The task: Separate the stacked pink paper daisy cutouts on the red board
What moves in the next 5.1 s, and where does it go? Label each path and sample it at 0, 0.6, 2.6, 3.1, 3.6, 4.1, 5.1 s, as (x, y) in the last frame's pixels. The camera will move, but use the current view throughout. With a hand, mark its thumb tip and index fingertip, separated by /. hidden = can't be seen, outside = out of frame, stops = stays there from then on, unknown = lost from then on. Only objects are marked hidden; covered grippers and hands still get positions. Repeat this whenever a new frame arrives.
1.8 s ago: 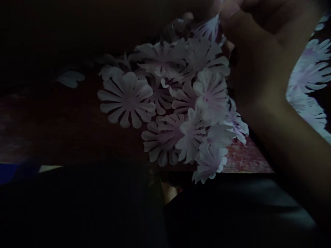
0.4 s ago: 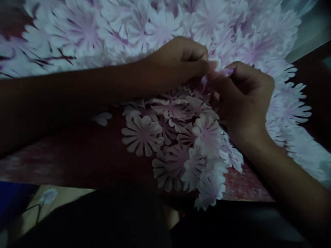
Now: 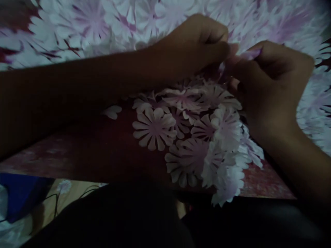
stack of pink paper daisy cutouts: (237, 59) (235, 61) (240, 48) (249, 44) (238, 57) (231, 56) (229, 70)
left hand: (257, 36)/(222, 71) (234, 53)/(216, 72) unknown
right hand: (233, 60)/(230, 80) (236, 60)/(234, 70) (247, 53)/(251, 48) (241, 62)/(260, 48) (224, 76)/(237, 62) (235, 68)/(237, 52) (219, 79)/(222, 81)

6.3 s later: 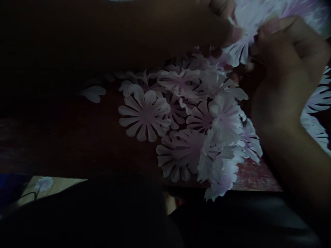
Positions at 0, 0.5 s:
stack of pink paper daisy cutouts: (247, 33) (243, 47)
right hand: (263, 36)/(255, 47) (255, 36)/(250, 59)

